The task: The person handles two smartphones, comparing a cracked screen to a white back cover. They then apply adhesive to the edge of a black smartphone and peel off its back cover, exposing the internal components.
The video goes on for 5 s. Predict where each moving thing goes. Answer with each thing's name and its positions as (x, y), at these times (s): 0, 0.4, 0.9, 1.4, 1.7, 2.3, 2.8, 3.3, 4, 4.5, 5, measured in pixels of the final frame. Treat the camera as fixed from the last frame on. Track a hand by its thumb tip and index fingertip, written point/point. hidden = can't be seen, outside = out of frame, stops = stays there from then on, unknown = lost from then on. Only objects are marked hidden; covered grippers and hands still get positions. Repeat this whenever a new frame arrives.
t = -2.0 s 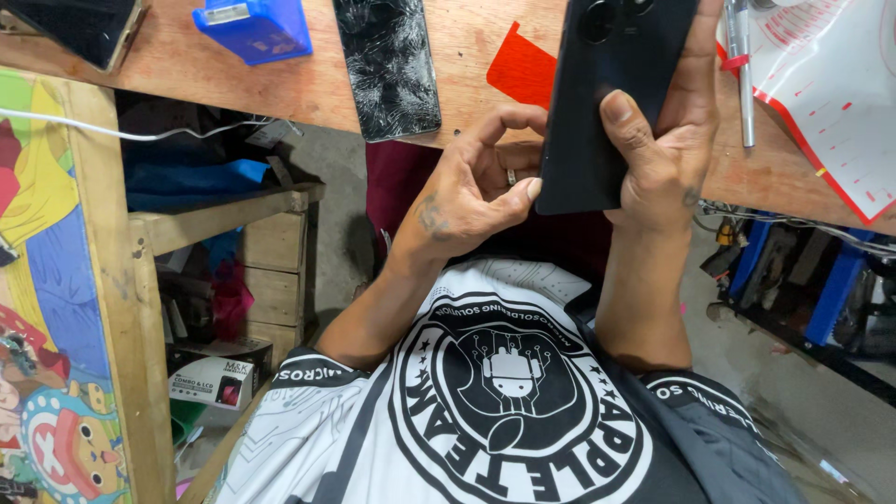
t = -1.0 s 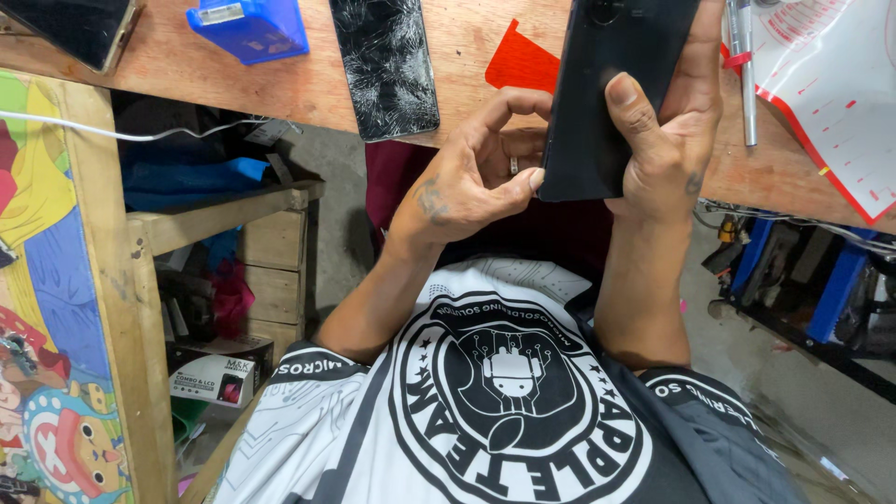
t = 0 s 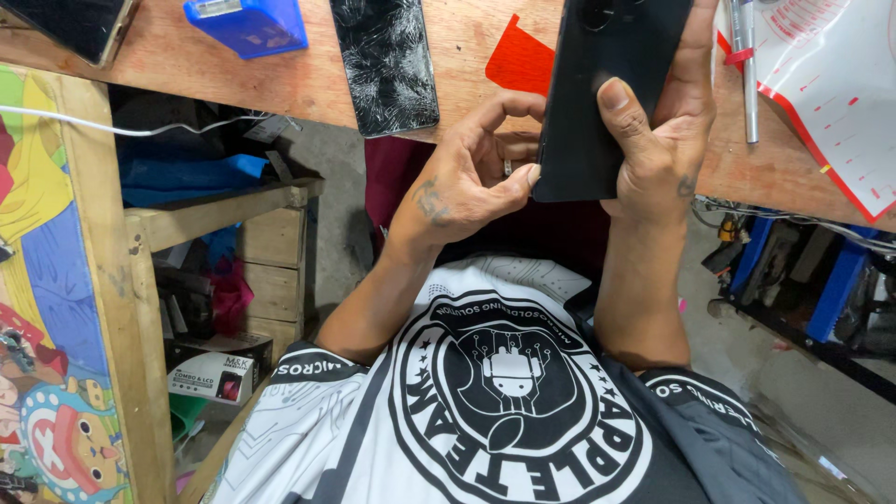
black smartphone: (606, 84) (665, 49) (721, 3) outside outside outside (865, 104) (864, 100) (853, 111) (880, 89) (839, 113)
dark flexible phone back cover: (606, 84) (665, 49) (721, 3) outside outside outside (865, 104) (864, 100) (853, 111) (880, 89) (839, 113)
left hand: (536, 170)/(548, 113) (553, 130)/(566, 105) (592, 67)/(609, 43) (637, 18)/outside (707, 6)/outside (788, 168)/(800, 136) (740, 193)/(754, 164) (733, 193)/(749, 167) (736, 200)/(746, 176) (735, 188)/(761, 152) (715, 194)/(738, 164)
right hand: (600, 89)/outside (649, 74)/(775, 8) (691, 39)/outside (745, 3)/outside outside (887, 74)/outside (844, 105)/outside (829, 107)/outside (834, 118)/outside (833, 115)/outside (796, 134)/outside

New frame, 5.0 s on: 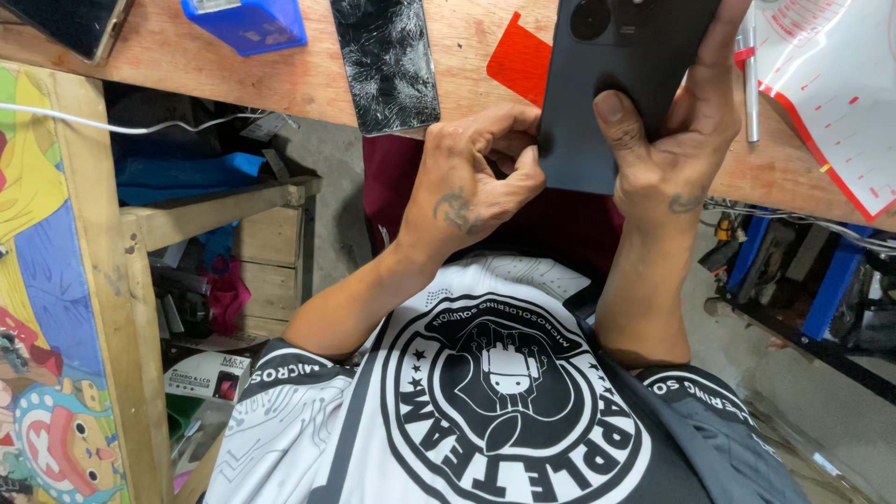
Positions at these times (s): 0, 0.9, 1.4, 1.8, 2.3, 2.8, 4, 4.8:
black smartphone: (619, 81) (618, 79) (609, 79) (608, 81) (609, 76) (606, 82) (541, 65) outside
dark flexible phone back cover: (619, 81) (618, 79) (609, 79) (608, 81) (609, 76) (606, 82) (541, 65) outside
left hand: (534, 151)/(551, 125) (538, 139)/(556, 96) (530, 133)/(543, 97) (538, 135)/(549, 106) (539, 137)/(548, 106) (544, 144)/(544, 113) (557, 180)/(568, 73) (566, 50)/outside
right hand: (595, 100)/(729, 5) (594, 93)/outside (586, 93)/outside (596, 91)/outside (607, 88)/outside (601, 90)/outside (573, 53)/outside (595, 57)/outside

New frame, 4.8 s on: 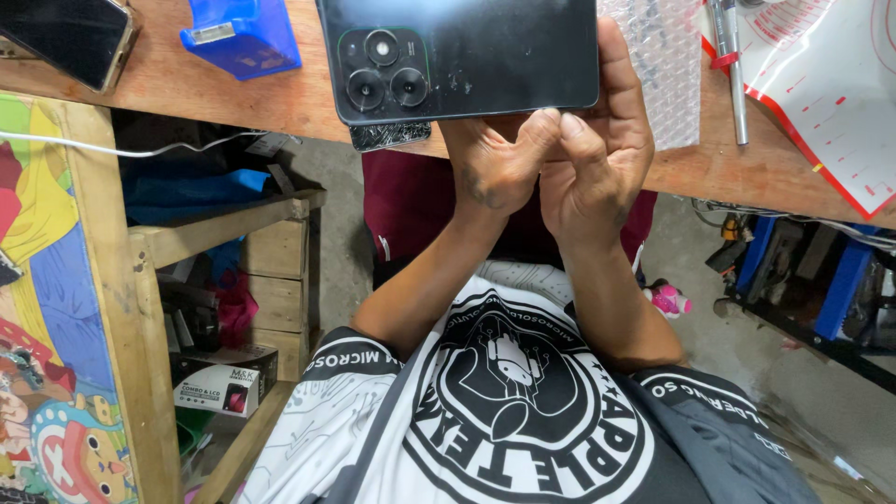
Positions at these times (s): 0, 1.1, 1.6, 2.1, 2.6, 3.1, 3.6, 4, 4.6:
black smartphone: (462, 53) (448, 61) (441, 21) (438, 33) (446, 45) (452, 51) (461, 47) (477, 41) (487, 35)
dark flexible phone back cover: (462, 53) (448, 61) (441, 21) (438, 30) (448, 43) (462, 43) (475, 37) (483, 29) (498, 23)
left hand: (550, 116)/(514, 70) (559, 96)/(537, 63) (556, 89)/(530, 40) (530, 101)/(505, 53) (520, 131)/(517, 24) (518, 120)/(526, 36) (522, 122)/(538, 43) (520, 107)/(540, 31) (544, 98)/(564, 32)
right hand: (569, 125)/(601, 40) (606, 83)/(600, 10) (598, 87)/(595, 15) (583, 105)/(581, 47) (555, 149)/(570, 96) (545, 99)/(561, 98) (558, 90)/(574, 94) (550, 155)/(570, 84) (588, 68)/(594, 71)

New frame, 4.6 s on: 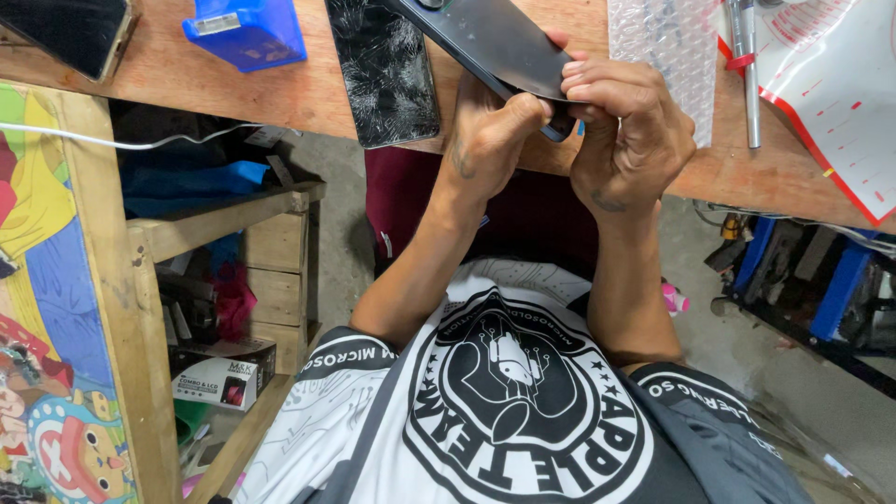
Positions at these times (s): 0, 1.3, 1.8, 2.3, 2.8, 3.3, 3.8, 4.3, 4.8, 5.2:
black smartphone: (483, 48) (516, 48) (509, 48) (521, 54) (510, 60) (523, 60) (553, 44) (574, 52) (584, 8) outside
dark flexible phone back cover: (493, 39) (529, 36) (520, 31) (531, 31) (527, 39) (531, 42) (570, 16) (616, 17) (594, 13) (613, 8)
left hand: (537, 105)/(556, 43) (526, 108)/(559, 62) (528, 118)/(575, 60) (547, 107)/(585, 48) (519, 92)/(550, 67) (548, 101)/(580, 77) (566, 100)/(613, 71) (576, 108)/(616, 85) (571, 88)/(576, 51) (580, 76)/(591, 24)
right hand: (575, 82)/(581, 84) (580, 139)/(586, 73) (585, 89)/(596, 80) (615, 72)/(615, 76) (585, 132)/(601, 75) (632, 56)/(627, 60) (718, 6)/(698, 4) outside (816, 40)/outside outside

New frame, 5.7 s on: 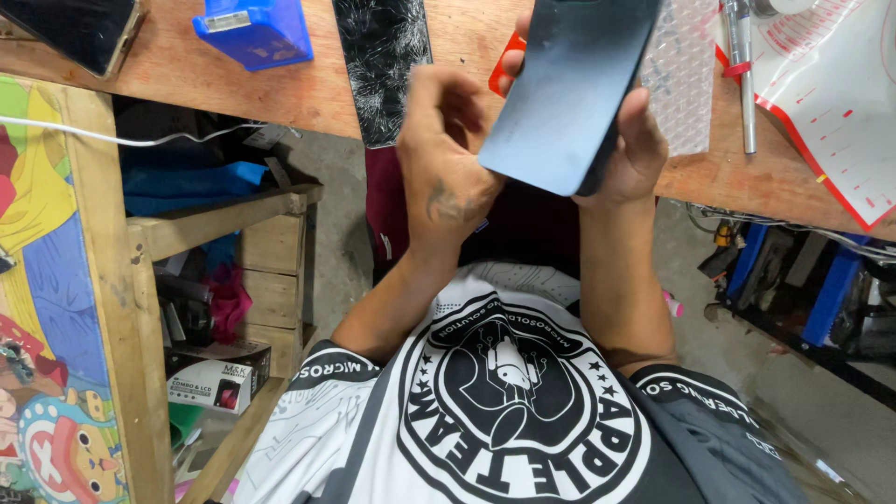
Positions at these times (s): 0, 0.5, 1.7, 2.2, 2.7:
black smartphone: (581, 84) (551, 137) (538, 132) (542, 132) (549, 123)
dark flexible phone back cover: (574, 87) (534, 118) (467, 107) (457, 102) (532, 122)
left hand: (533, 126)/(503, 98) (497, 152)/(519, 110) (463, 131)/(482, 127) (451, 126)/(476, 120) (526, 206)/(523, 112)
right hand: (651, 103)/(559, 23) (590, 142)/(554, 80) (586, 134)/(528, 107) (590, 132)/(536, 104) (572, 140)/(559, 72)

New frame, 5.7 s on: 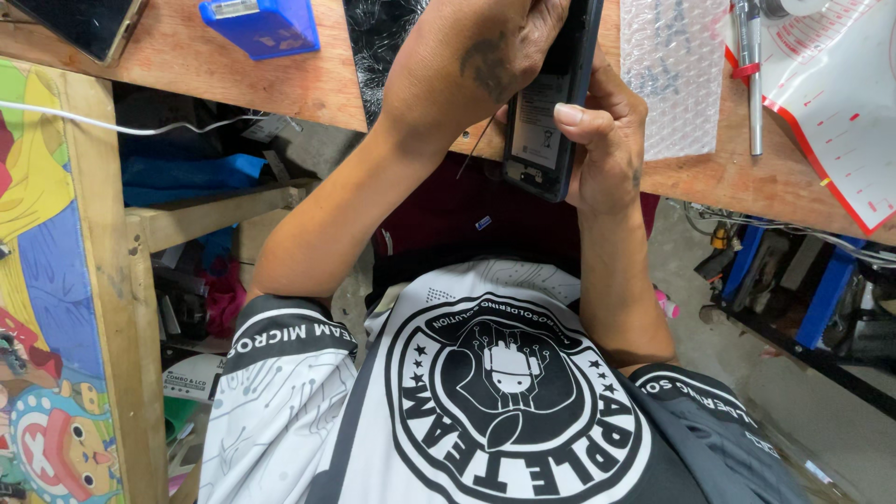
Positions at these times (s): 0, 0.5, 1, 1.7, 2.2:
black smartphone: (554, 92) (558, 75) (537, 55) (512, 10) outside
dark flexible phone back cover: hidden (520, 126) (485, 108) (431, 80) (420, 62)
right hand: (563, 119)/(545, 43) (571, 96)/(575, 0) (530, 82)/outside (510, 33)/outside (504, 11)/outside

